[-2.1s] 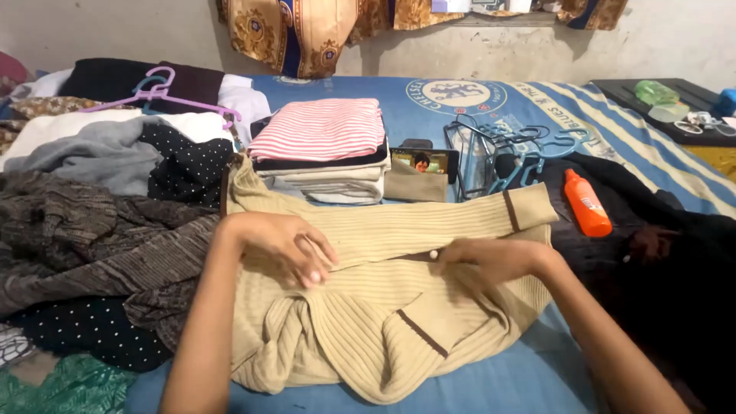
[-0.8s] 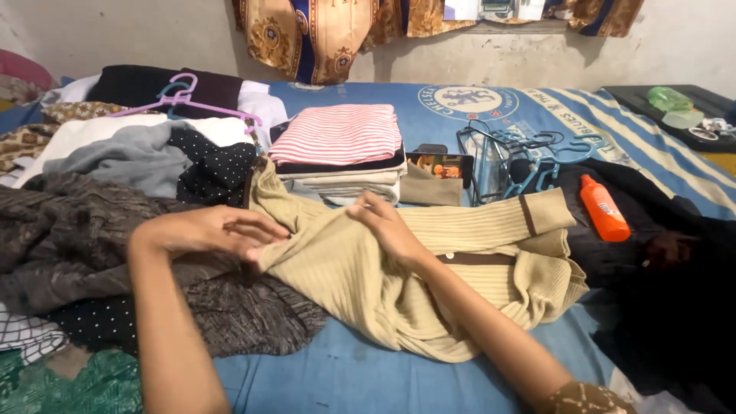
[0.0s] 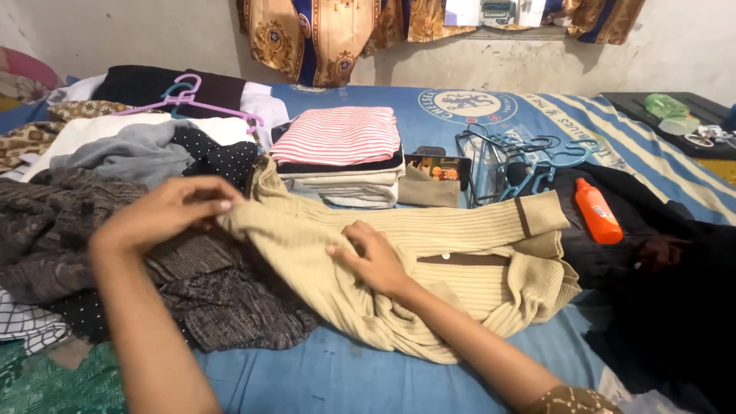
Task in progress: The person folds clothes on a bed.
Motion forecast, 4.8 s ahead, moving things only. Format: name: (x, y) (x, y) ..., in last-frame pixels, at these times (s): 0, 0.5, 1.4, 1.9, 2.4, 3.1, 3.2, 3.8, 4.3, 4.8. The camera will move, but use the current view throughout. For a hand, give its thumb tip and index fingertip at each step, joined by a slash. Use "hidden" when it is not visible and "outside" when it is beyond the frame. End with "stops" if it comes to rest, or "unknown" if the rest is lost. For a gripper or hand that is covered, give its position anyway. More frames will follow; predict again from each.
beige ribbed cardigan with brown trim: (385, 267) (390, 267) (381, 277) (375, 272) (370, 275) (374, 269) (374, 267) (371, 264) stops
left hand: (231, 209)/(243, 210) (252, 201)/(259, 175) (182, 212)/(196, 211) (191, 248)/(166, 245) (281, 212)/(274, 189) (334, 224)/(336, 224) (329, 220)/(334, 223) (295, 186)/(308, 191) (351, 216)/(354, 203) (337, 247)/(323, 233)
right hand: (331, 251)/(348, 247) (337, 242)/(349, 237) (340, 258)/(342, 235) (321, 259)/(325, 220) (331, 267)/(317, 260) (461, 313)/(471, 300) (453, 295)/(466, 291) (467, 205)/(467, 194) (430, 324)/(423, 291) (445, 267)/(453, 263)

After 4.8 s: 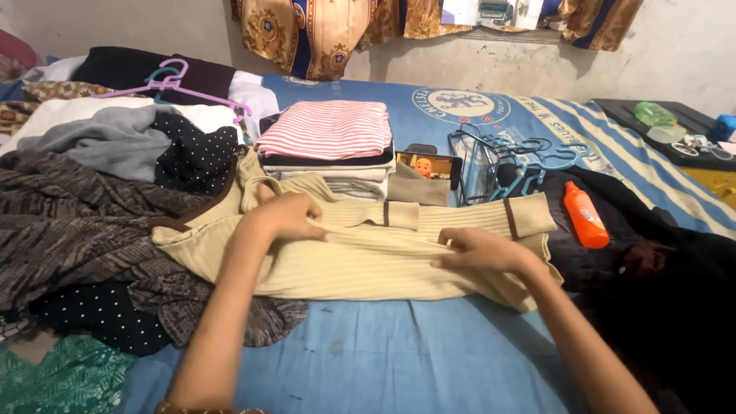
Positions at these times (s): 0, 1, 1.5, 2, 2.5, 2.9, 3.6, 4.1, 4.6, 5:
left hand: (328, 240)/(315, 226) (424, 272)/(419, 252) (424, 262)/(413, 245) (433, 297)/(425, 278) (443, 307)/(437, 293) (453, 320)/(459, 293) (511, 301)/(516, 246) (513, 319)/(528, 265) (528, 341)/(554, 305) (481, 272)/(487, 243)
right hand: (435, 264)/(442, 260) (518, 252)/(527, 248) (558, 232)/(561, 233) (541, 247)/(546, 249) (548, 213)/(560, 221) (553, 226)/(556, 229) (529, 188)/(545, 198) (532, 189)/(541, 200) (531, 196)/(540, 206) (496, 202)/(505, 210)

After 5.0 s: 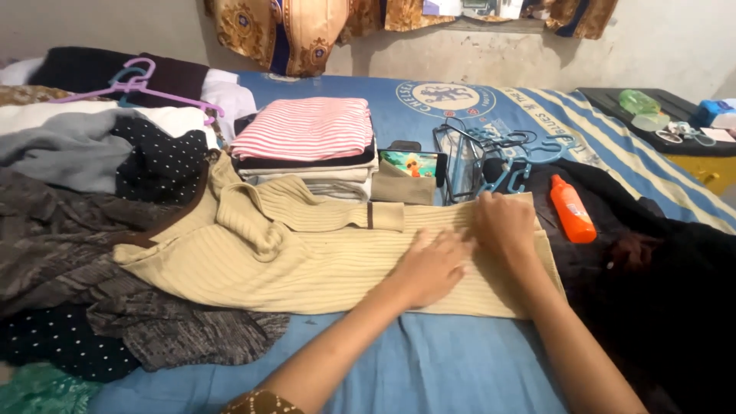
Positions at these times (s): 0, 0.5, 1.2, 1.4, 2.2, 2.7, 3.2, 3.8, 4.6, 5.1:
left hand: (466, 269)/(472, 240) (419, 250)/(422, 237) (398, 248)/(396, 240) (395, 247)/(396, 240) (404, 251)/(402, 245) (425, 260)/(435, 225) (423, 268)/(432, 243) (245, 212)/(220, 194) (237, 245)/(225, 227) (198, 192)/(194, 183)
right hand: (480, 198)/(489, 205) (465, 201)/(476, 207) (430, 241)/(451, 249) (423, 245)/(435, 243) (434, 252)/(434, 249) (467, 224)/(477, 218) (426, 225)/(430, 221) (396, 264)/(403, 259) (307, 257)/(317, 261) (310, 253)/(314, 246)

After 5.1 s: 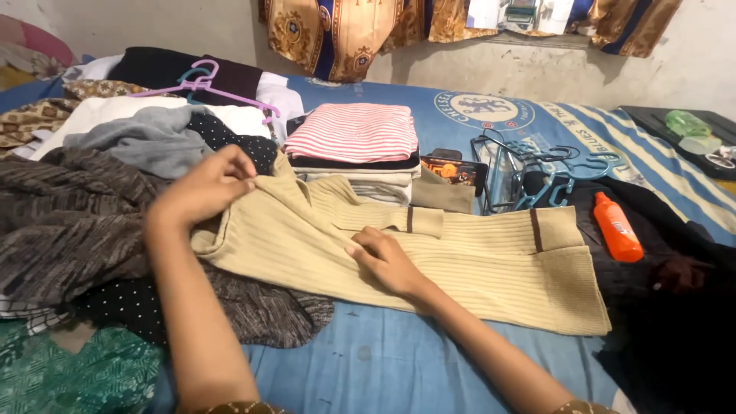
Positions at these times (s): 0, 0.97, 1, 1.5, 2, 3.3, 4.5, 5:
orange spray bottle: (618, 229) (618, 229) (618, 229) (618, 229) (618, 229) (618, 229) (463, 219) (433, 232)
left hand: (252, 184)/(248, 176) (327, 195)/(332, 193) (327, 203)/(333, 200) (318, 187)/(326, 185) (291, 211)/(282, 169) (315, 197)/(300, 200) (479, 254)/(458, 187) (448, 238)/(435, 214)
right hand: (350, 249)/(352, 243) (346, 266)/(344, 250) (344, 271)/(339, 251) (351, 268)/(336, 243) (436, 197)/(442, 191) (548, 273)/(542, 275) (465, 228)/(466, 204) (579, 220)/(597, 211)

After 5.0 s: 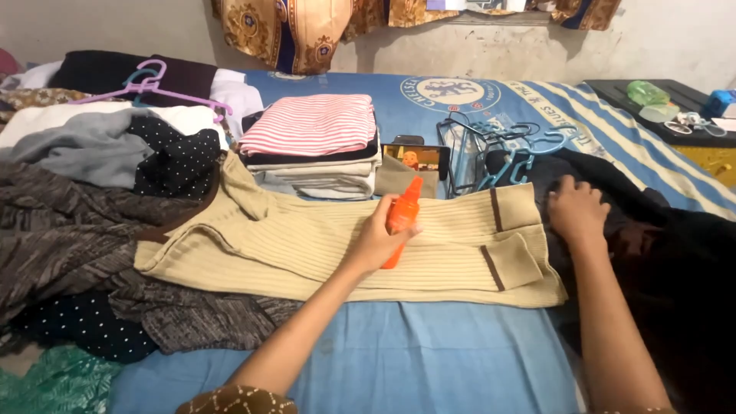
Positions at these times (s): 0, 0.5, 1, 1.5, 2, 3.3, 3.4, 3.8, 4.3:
orange spray bottle: (401, 221) (390, 217) (406, 214) (386, 219) (412, 220) (341, 207) (359, 198) (244, 193) (109, 221)
left hand: (419, 226)/(406, 202) (410, 214)/(399, 170) (402, 229)/(435, 184) (406, 225)/(451, 198) (416, 235)/(430, 188) (365, 207)/(393, 179) (354, 209)/(385, 170) (256, 216)/(268, 171) (144, 231)/(142, 171)
right hand: (549, 196)/(566, 186) (552, 166)/(548, 161) (529, 187)/(533, 187) stops

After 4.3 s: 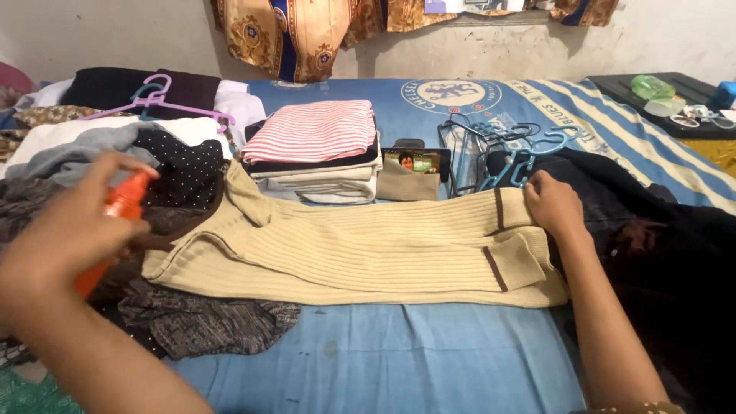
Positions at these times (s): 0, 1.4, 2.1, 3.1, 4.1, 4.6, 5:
beige ribbed cardigan with brown trim: (354, 251) (354, 251) (360, 248) (357, 253) (376, 247) (394, 253) (351, 259)
orange spray bottle: (112, 224) (585, 179) (578, 206) stops
left hand: (146, 234)/(144, 175) (280, 165)/(276, 163) (277, 194)/(260, 185) (304, 175)/(302, 162) (550, 226)/(529, 204) (442, 185)/(454, 170) (285, 244)/(272, 241)
right hand: (526, 186)/(532, 186) (573, 180)/(612, 172) (503, 192)/(529, 193) (506, 199)/(533, 205) (579, 154)/(557, 165) (474, 111)/(467, 115) (294, 194)/(305, 201)

